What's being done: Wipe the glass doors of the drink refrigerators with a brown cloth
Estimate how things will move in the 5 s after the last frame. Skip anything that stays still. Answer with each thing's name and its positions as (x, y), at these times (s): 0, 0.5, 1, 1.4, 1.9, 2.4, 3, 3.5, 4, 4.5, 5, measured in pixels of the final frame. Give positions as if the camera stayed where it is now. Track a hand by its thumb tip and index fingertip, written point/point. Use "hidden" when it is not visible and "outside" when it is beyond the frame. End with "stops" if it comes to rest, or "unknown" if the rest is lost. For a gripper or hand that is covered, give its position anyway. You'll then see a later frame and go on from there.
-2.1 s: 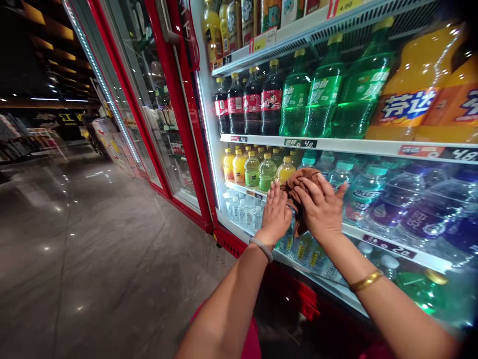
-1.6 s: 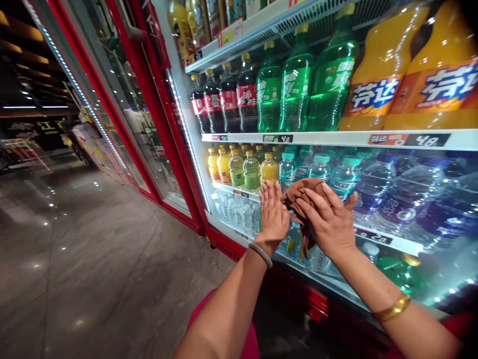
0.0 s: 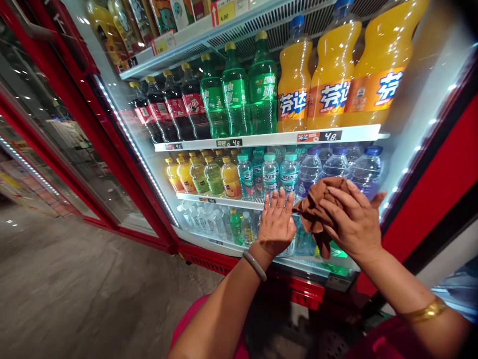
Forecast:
brown cloth: (323, 205) (319, 215) (319, 221) (337, 209) (344, 225) (360, 209) (368, 205) (362, 209) (339, 219) (316, 218) (294, 201)
left hand: (287, 219)/(290, 194) (290, 220)/(295, 194) (298, 223)/(305, 196) (317, 228)/(324, 201) (327, 240)/(333, 216) (334, 224)/(345, 195) (339, 229)/(347, 205) (313, 227)/(322, 203) (305, 231)/(311, 208) (291, 227)/(299, 205) (305, 246)/(291, 209)
right hand: (316, 216)/(314, 202) (325, 222)/(316, 211) (321, 231)/(311, 224) (332, 222)/(329, 211) (348, 235)/(338, 225) (353, 223)/(349, 212) (363, 218)/(362, 207) (358, 218)/(354, 205) (343, 231)/(335, 221) (324, 229)/(313, 219) (291, 220)/(289, 205)

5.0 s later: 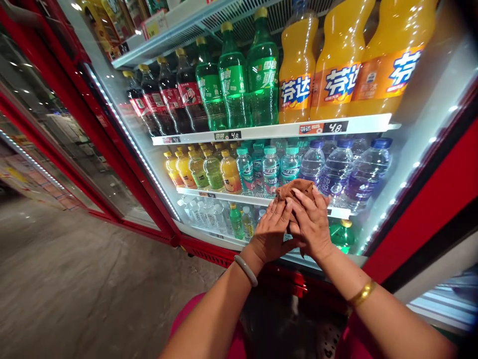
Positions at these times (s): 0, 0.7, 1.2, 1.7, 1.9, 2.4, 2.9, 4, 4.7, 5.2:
brown cloth: (294, 196) (283, 192) (274, 199) (262, 196) (268, 202) (271, 208) (258, 201) (254, 203) (247, 199) (248, 208)
left hand: (304, 242)/(291, 205) (281, 209)/(287, 196) (287, 222)/(284, 201) (265, 208)/(273, 195) (281, 222)/(279, 205) (276, 215)/(279, 207) (272, 213)/(264, 197) (266, 218)/(259, 200) (250, 206)/(253, 199) (263, 222)/(260, 207)
right hand: (290, 216)/(289, 200) (292, 204)/(289, 185) (286, 204)/(282, 187) (283, 205)/(277, 190) (282, 206)/(277, 190) (281, 206)/(274, 189) (270, 205)/(266, 188) (264, 206)/(258, 189) (262, 206)/(253, 190) (257, 209)/(248, 193)

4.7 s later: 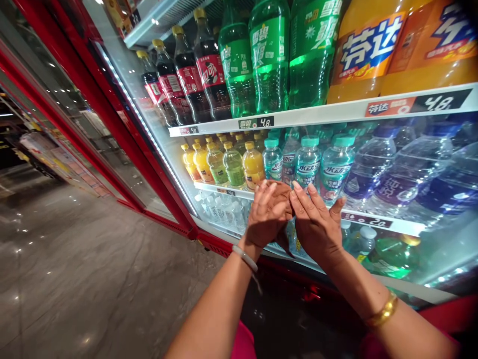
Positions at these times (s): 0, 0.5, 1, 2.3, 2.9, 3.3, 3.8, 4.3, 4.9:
brown cloth: (279, 202) (277, 211) (257, 200) (255, 201) (239, 193) (229, 190) (228, 189) (225, 190) (223, 203)
left hand: (282, 211)/(288, 203) (296, 229)/(294, 211) (267, 214)/(271, 201) (260, 210)/(262, 203) (250, 204)/(249, 195) (239, 201)/(237, 193) (236, 199)/(234, 191) (226, 196)/(213, 174) (216, 194)/(207, 177)
right hand: (298, 212)/(290, 193) (292, 215)/(282, 195) (290, 215)/(280, 195) (276, 215)/(268, 194) (262, 209)/(252, 189) (259, 208)/(246, 190) (255, 207)/(242, 190) (233, 204)/(219, 191) (223, 204)/(216, 195)

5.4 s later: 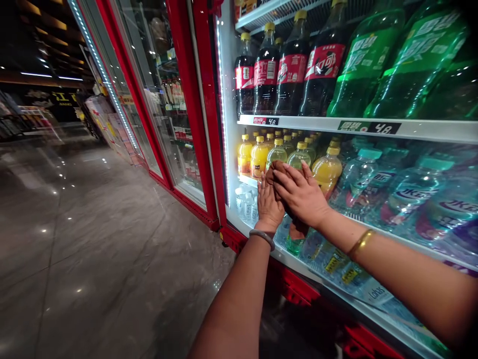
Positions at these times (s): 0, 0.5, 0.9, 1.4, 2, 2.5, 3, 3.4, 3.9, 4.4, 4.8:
brown cloth: (288, 194) (277, 191) (266, 177) (257, 182) (253, 190) (280, 186) (320, 176) (378, 173) outside outside hidden
left hand: (279, 192)/(273, 173) (265, 191)/(260, 169) (261, 191)/(253, 172) (253, 192)/(245, 175) (251, 195)/(242, 178) (277, 188)/(268, 170) (309, 179)/(305, 153) (347, 182)/(354, 149) (435, 201)/(470, 156) outside outside
right hand: (284, 194)/(278, 184) (272, 191)/(265, 181) (263, 181)/(252, 173) (255, 186)/(247, 182) (251, 194)/(242, 183) (280, 192)/(268, 180) (322, 186)/(311, 172) (374, 189)/(360, 172) outside outside unknown

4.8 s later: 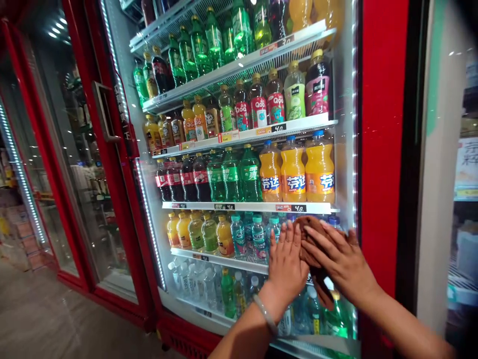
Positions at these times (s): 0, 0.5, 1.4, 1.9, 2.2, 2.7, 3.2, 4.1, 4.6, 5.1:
brown cloth: (314, 247) (327, 230) (306, 196) (296, 196) (289, 220) (288, 219) (277, 212) (252, 184) (250, 151) (247, 120)
left hand: (299, 252)/(298, 224) (317, 240)/(315, 210) (286, 209)/(290, 182) (267, 208)/(270, 184) (267, 213)/(267, 190) (267, 211)/(266, 188) (257, 204)/(256, 181) (246, 180)/(239, 156) (244, 164)/(248, 151) (239, 135)/(240, 121)
right hand: (315, 252)/(301, 239) (331, 238)/(318, 224) (297, 208)/(291, 194) (284, 203)/(283, 190) (284, 218)/(277, 205) (286, 214)/(279, 201) (273, 211)/(265, 198) (254, 188)/(241, 174) unknown

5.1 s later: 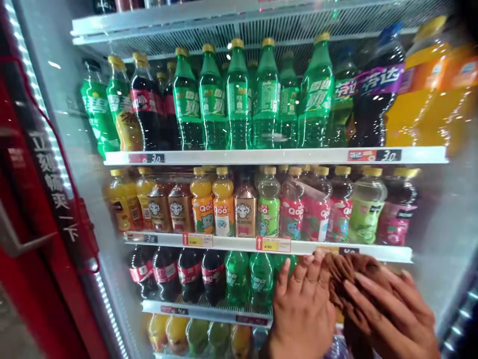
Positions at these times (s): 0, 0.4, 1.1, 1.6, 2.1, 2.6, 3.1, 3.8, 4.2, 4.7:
brown cloth: (353, 285) (357, 283) (380, 175) (355, 142) (359, 147) (418, 132) outside outside outside (435, 172)
left hand: (330, 295)/(324, 262) (321, 278)/(316, 245) (313, 212)/(319, 172) (313, 182)/(314, 141) (315, 180)/(319, 143) (363, 169)/(369, 121) (427, 166)/(434, 123) (442, 147)/(475, 79) (419, 158)/(453, 96) (379, 152)/(397, 100)
right hand: (359, 291)/(354, 282) (358, 283)/(351, 270) (355, 196)/(372, 169) (342, 170)/(350, 130) (339, 171)/(345, 131) (406, 161)/(415, 117) (466, 165)/outside outside (460, 184)/(477, 156) (411, 173)/(420, 148)

